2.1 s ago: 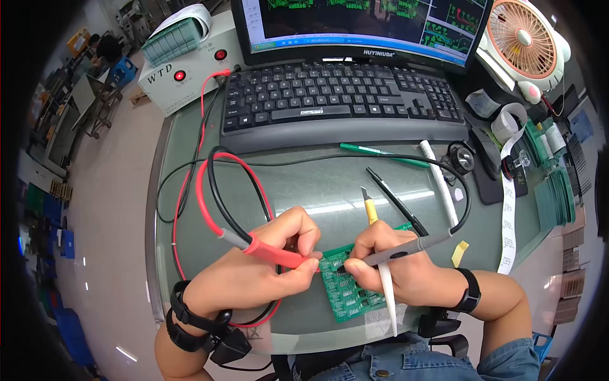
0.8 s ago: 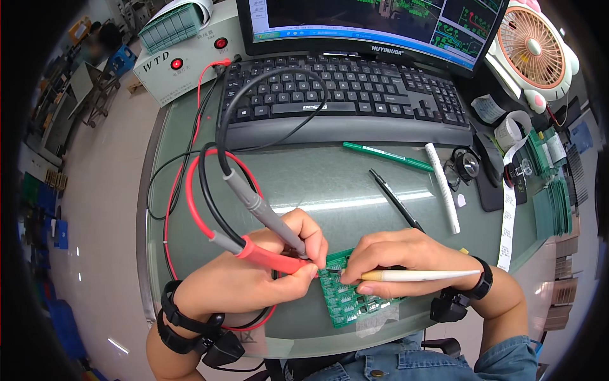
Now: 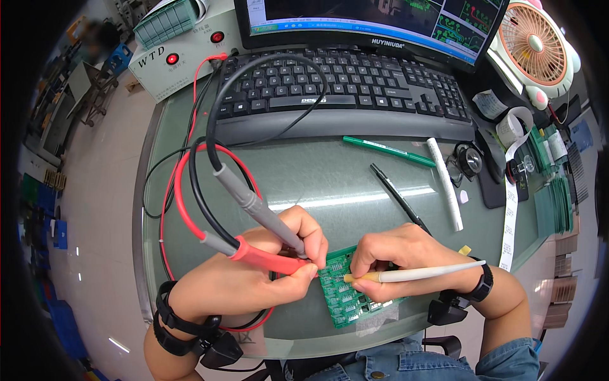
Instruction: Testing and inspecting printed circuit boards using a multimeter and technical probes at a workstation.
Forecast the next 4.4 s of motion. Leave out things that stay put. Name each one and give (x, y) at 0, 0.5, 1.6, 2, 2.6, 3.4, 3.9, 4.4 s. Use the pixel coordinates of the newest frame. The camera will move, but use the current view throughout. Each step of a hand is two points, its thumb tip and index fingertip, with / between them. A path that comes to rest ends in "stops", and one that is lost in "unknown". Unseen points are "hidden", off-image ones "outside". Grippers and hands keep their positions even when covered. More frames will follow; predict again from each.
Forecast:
red test probe: (264, 259) (262, 260) (262, 244) (262, 244) (267, 236) (264, 236) stops
gray test probe: (262, 214) (260, 214) (262, 199) (263, 200) (266, 190) stops
white-handled scalpel with yellow tape: (409, 274) (408, 274) (403, 290) (403, 292) (395, 311) stops
left hand: (309, 278)/(308, 256) (309, 278)/(308, 256) (310, 269)/(304, 247) stops
right hand: (361, 287)/(368, 273) (360, 286)/(369, 273) (347, 292)/(363, 280) (348, 291)/(364, 282) (340, 292)/(359, 289) stops

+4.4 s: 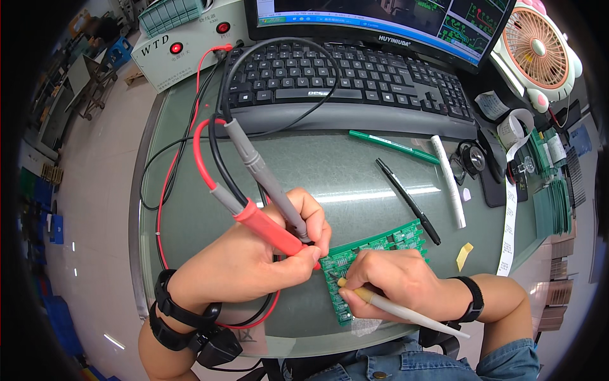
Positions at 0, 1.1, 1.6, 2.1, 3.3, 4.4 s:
red test probe: (266, 229) (266, 228) (266, 228) (265, 230) (276, 213) (272, 212)
white-handled scalpel with yellow tape: (398, 310) (402, 303) (402, 303) (401, 305) (477, 154) (477, 152)
left hand: (317, 260)/(312, 238) (319, 260)/(313, 237) (317, 261)/(312, 238) (319, 261)/(313, 238) (315, 239)/(305, 221) (315, 241)/(308, 224)
right hand: (345, 289)/(364, 284) (349, 290)/(363, 282) (348, 288)/(367, 280) (349, 288)/(366, 280) (470, 150)/(481, 133) (471, 151)/(483, 135)

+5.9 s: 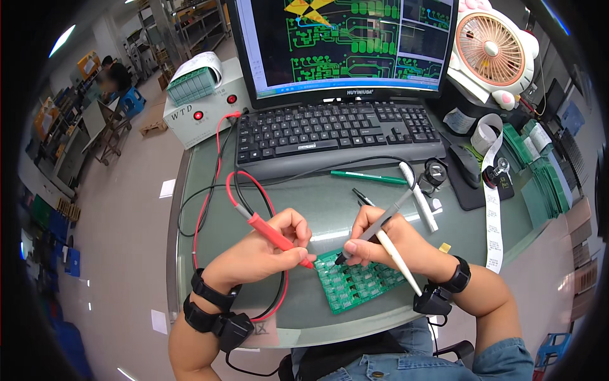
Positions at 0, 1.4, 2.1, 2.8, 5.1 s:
gray test probe: (378, 225) (373, 240) stops
white-handled scalpel with yellow tape: (391, 250) (384, 258) (381, 262) stops
right hand: (346, 247)/(357, 244) (343, 263)/(356, 254) (341, 269)/(356, 257) (340, 266)/(359, 255) (339, 262)/(359, 254)

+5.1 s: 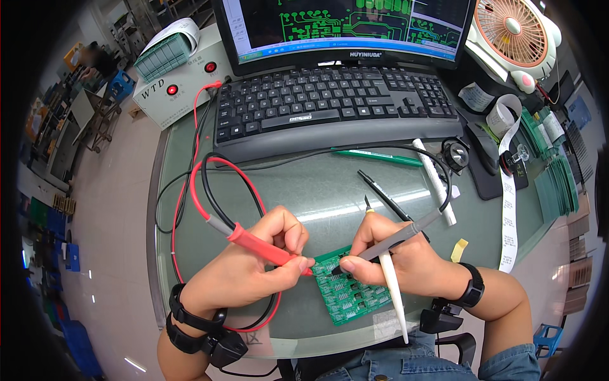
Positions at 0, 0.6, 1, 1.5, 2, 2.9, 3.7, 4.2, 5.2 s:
red test probe: (261, 248) (259, 242) (260, 237) (263, 232) (262, 227) (265, 165) (201, 242) (192, 252) (258, 287)
gray test probe: (387, 244) (312, 222) (276, 201) (275, 192) (272, 193) (260, 130) (208, 219) (200, 225) (277, 264)
white-handled scalpel with yellow tape: (388, 271) (318, 237) (409, 120) (376, 190) (354, 242) (333, 248) (434, 227) (436, 234) (463, 271)
green circuit board panel: (359, 282) (359, 282) (359, 282) (359, 282) (360, 276) (359, 270) (353, 266) (351, 263) (366, 277)
left hand: (306, 267)/(289, 249) (298, 260)/(305, 230) (297, 255)/(297, 235) (301, 250)/(301, 234) (303, 251)/(302, 236) (280, 134)/(306, 145) (215, 205)/(253, 250) (204, 220)/(271, 248) (296, 292)/(327, 317)
right hand: (342, 270)/(366, 259) (310, 260)/(310, 221) (425, 105)/(427, 106) (378, 222)/(383, 186) (366, 303)/(354, 257) (342, 310)/(326, 266) (414, 303)/(426, 265) (411, 292)/(424, 258) (433, 312)/(424, 266)

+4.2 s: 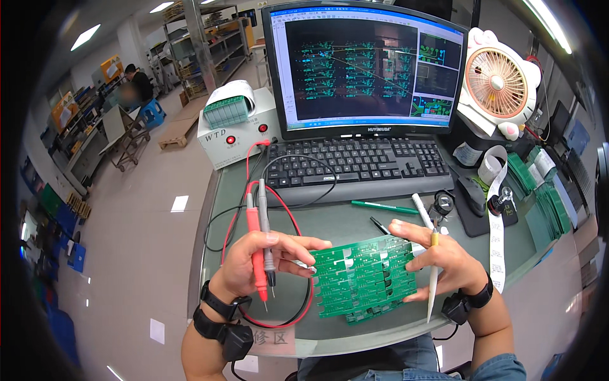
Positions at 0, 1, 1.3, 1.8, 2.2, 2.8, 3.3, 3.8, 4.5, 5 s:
red test probe: (257, 255) (302, 281) (312, 321) (308, 330) (312, 329) (315, 332) (316, 331) (308, 309) hidden hidden
gray test probe: (266, 238) (316, 268) (329, 305) (326, 313) (330, 313) (334, 314) (335, 313) (323, 291) (325, 280) (326, 272)
white-handled scalpel with yellow tape: (434, 270) (450, 278) (426, 274) (413, 263) (414, 273) (413, 271) (411, 271) (372, 243) (353, 257) (353, 257)
green circuit board panel: (364, 276) (378, 292) stops
left hand: (270, 235)/(312, 258) (329, 283)/(346, 309) (341, 325)/(354, 334) (332, 334)/(357, 336) (333, 335)/(359, 334) (337, 331)/(358, 333) (339, 328)/(361, 328) (336, 323)/(355, 329) unknown
right hand: (407, 299)/(413, 269) (423, 308)/(415, 277) (393, 291)/(385, 287) (381, 297)/(381, 288) (378, 298)/(383, 289) (379, 296)/(386, 285) (379, 298)/(384, 288) (367, 281)/(381, 283) (506, 132)/(513, 125) (499, 134)/(509, 128)

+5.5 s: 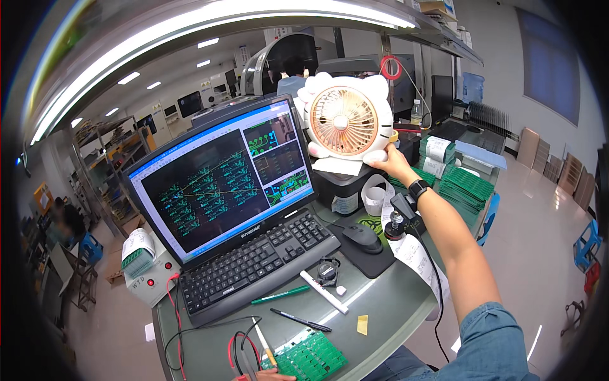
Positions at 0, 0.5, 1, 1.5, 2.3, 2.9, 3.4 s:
red test probe: hidden hidden outside (247, 380) outside outside outside
gray test probe: (248, 368) (250, 369) (251, 370) (253, 371) (261, 374) (263, 376) (246, 373)
white-handled scalpel with yellow tape: (265, 346) (265, 346) (265, 346) (265, 346) (265, 346) (265, 346) (277, 332)
right hand: (371, 163)/(382, 145) (370, 167)/(381, 149) (369, 163)/(378, 148) (368, 163)/(373, 148) (398, 176)/(398, 154) (283, 343)/(275, 335) (288, 333)/(283, 333)

